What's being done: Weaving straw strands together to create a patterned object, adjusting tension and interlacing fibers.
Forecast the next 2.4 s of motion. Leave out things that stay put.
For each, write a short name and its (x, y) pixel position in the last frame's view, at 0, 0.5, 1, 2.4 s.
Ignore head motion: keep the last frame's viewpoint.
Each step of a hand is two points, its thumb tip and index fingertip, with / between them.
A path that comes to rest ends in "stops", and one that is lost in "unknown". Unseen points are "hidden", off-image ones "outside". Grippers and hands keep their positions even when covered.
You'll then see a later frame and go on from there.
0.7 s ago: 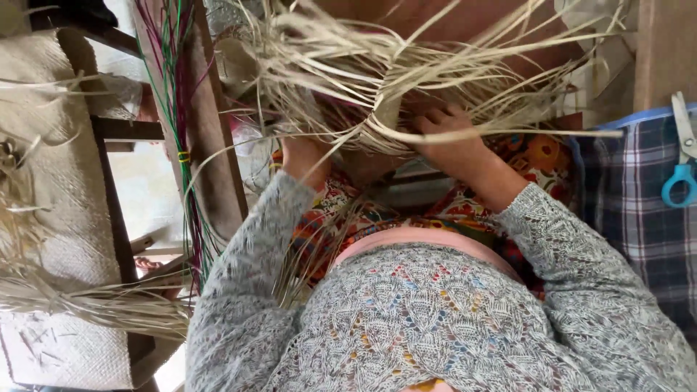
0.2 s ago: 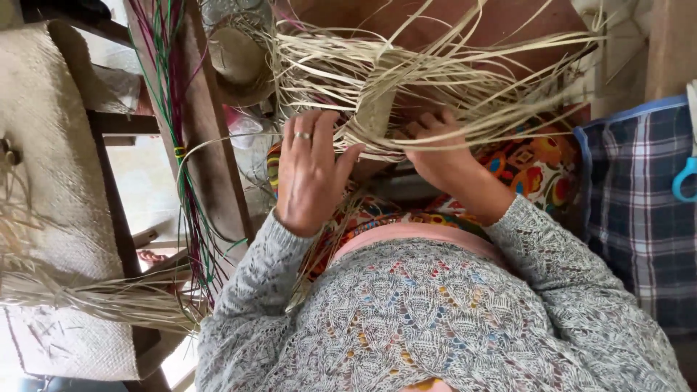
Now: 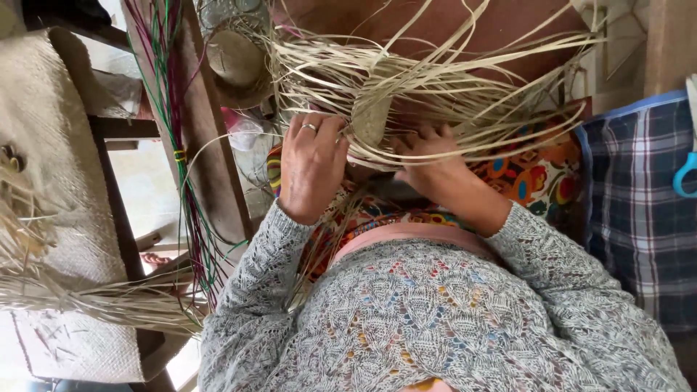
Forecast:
partly woven straw piece with loose strands: (376, 99) (367, 99) (366, 91) (341, 96)
left hand: (342, 136)/(341, 123) (336, 131)/(342, 122) (341, 131)/(336, 128) (334, 146)/(337, 141)
right hand: (399, 178)/(397, 146) (365, 150)/(361, 136) (357, 132)/(332, 111) (333, 131)/(332, 134)

